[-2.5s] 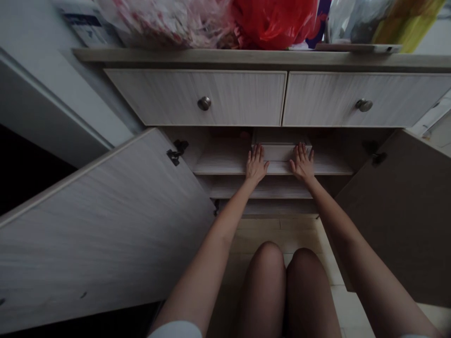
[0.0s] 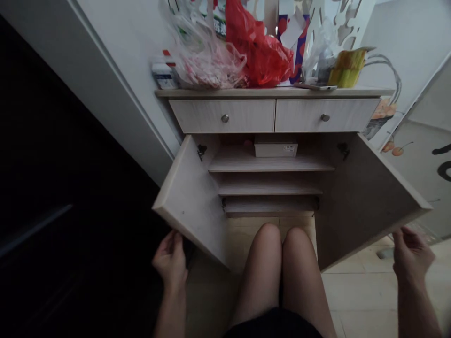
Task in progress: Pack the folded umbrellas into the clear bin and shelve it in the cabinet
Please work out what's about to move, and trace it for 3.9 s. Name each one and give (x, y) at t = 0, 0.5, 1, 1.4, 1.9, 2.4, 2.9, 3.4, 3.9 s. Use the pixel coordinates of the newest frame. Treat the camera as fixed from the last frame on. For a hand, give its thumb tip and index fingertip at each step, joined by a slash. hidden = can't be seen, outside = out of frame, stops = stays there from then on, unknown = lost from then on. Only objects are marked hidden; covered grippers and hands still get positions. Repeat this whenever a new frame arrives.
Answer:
left cabinet door: (195, 205) (231, 180) (236, 176) (235, 174) (234, 172) stops
right cabinet door: (363, 202) (333, 184) (312, 174) (311, 172) stops
left hand: (178, 234)/(174, 232) (250, 194)/(248, 195) (264, 178)/(262, 178) (267, 171)/(265, 170) (268, 166)/(266, 166) (268, 165)/(267, 164) (249, 170)/(250, 161) (249, 176)/(253, 167) (266, 169)/(262, 162)
right hand: (394, 225)/(394, 227) (334, 208)/(335, 209) (288, 174)/(289, 177) (280, 162)/(282, 167) (277, 158)/(280, 162) (277, 158)/(280, 161) (291, 175)/(291, 158) (295, 183)/(292, 162) (284, 165)/(285, 159)

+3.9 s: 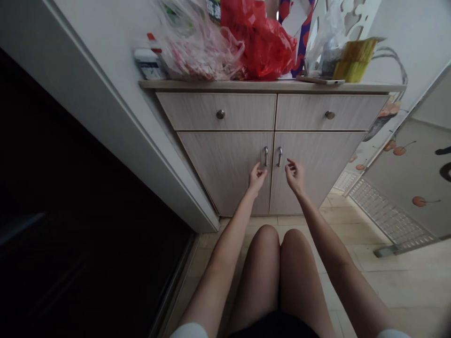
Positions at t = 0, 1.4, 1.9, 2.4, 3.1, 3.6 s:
left cabinet door: (231, 172) (194, 206) (161, 213) (152, 206) stops
right cabinet door: (313, 172) (347, 198) (380, 207) (378, 203) stops
white box: (276, 147) (276, 147) (276, 147) (276, 147) (277, 147) (263, 151)
left hand: (267, 170)/(261, 162) (179, 234)/(174, 235) (132, 238)/(123, 248) (233, 185)/(228, 169) (263, 147)/(266, 141) (247, 154)/(252, 150)
right hand: (286, 166)/(286, 160) (360, 223)/(358, 222) (416, 235)/(419, 241) (425, 251)/outside (307, 236)/(311, 223) (304, 205)/(305, 195)

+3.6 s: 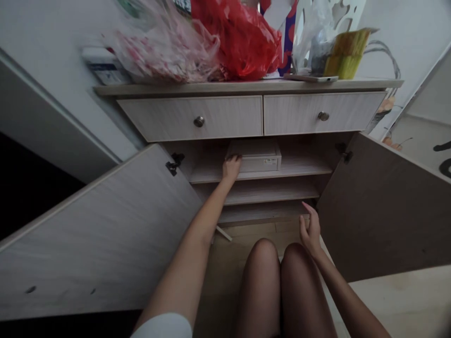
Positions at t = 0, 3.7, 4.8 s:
white box: (254, 158) (222, 162) (222, 163)
left hand: (237, 162)/(243, 157) (221, 166)/(211, 161) (221, 167)/(211, 161)
right hand: (303, 217)/(303, 205) (271, 158)/(272, 150) unknown

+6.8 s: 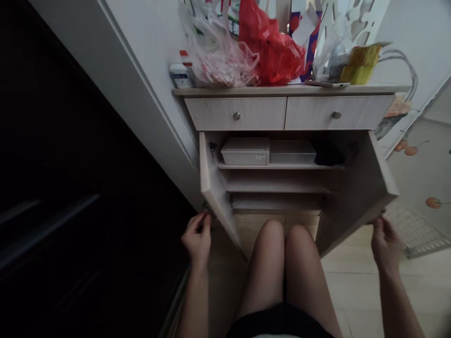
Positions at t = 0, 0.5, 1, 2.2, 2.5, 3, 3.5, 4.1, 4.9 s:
left cabinet door: (217, 192) (244, 175) (244, 171) (243, 168) (243, 169) (244, 169) (244, 169) (243, 170) (229, 183)
right cabinet door: (356, 192) (324, 175) (320, 171) (320, 169) (320, 170) (321, 171) (321, 171) (320, 171) (338, 178)
left hand: (208, 217)/(205, 214) (270, 177)/(269, 177) (275, 166)/(274, 166) (276, 159)/(275, 160) (276, 160)/(275, 160) (266, 154)/(267, 170) (273, 156)/(272, 169) (274, 163)/(275, 164) (230, 204)/(230, 203)
right hand: (377, 222)/(371, 218) (302, 176)/(301, 180) (291, 163)/(291, 166) (287, 157)/(287, 159) (286, 156)/(288, 158) (296, 153)/(297, 169) (294, 154)/(295, 166) (288, 161)/(287, 164) (329, 196)/(329, 197)

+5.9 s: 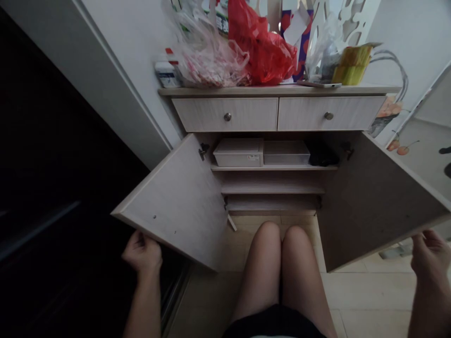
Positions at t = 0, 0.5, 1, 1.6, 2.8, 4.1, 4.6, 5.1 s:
left cabinet door: (182, 202) (171, 204) (163, 198) stops
clear plastic bin: (285, 153) (285, 153) (285, 153) (286, 152) (284, 206) hidden hidden (284, 213)
blue plaid folded umbrella: (316, 154) (316, 154) (316, 154) (316, 154) (316, 154) (313, 152) (310, 155) (294, 180)
left hand: (148, 225)/(147, 230) (136, 219)/(131, 230) (190, 201)/(185, 197) (268, 153)/(270, 156) (253, 221)/(260, 220) unknown

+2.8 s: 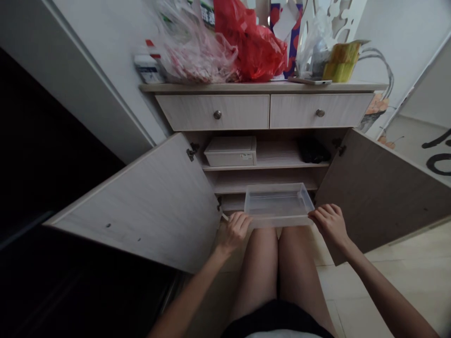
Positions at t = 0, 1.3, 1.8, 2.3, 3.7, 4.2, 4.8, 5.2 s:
blue plaid folded umbrella: (307, 150) (305, 150) (303, 153) (288, 179) (275, 201) stops
dark navy folded umbrella: (315, 151) (315, 151) (315, 151) (315, 151) (315, 151) (312, 153) (301, 155) (286, 198)
right hand: (311, 215)/(310, 218) (303, 159)/(306, 156) (305, 159)/(310, 156) (309, 185)/(312, 183) (297, 177)/(299, 174) (306, 159)/(313, 156) (311, 162)/(313, 160) (306, 200)/(306, 198)

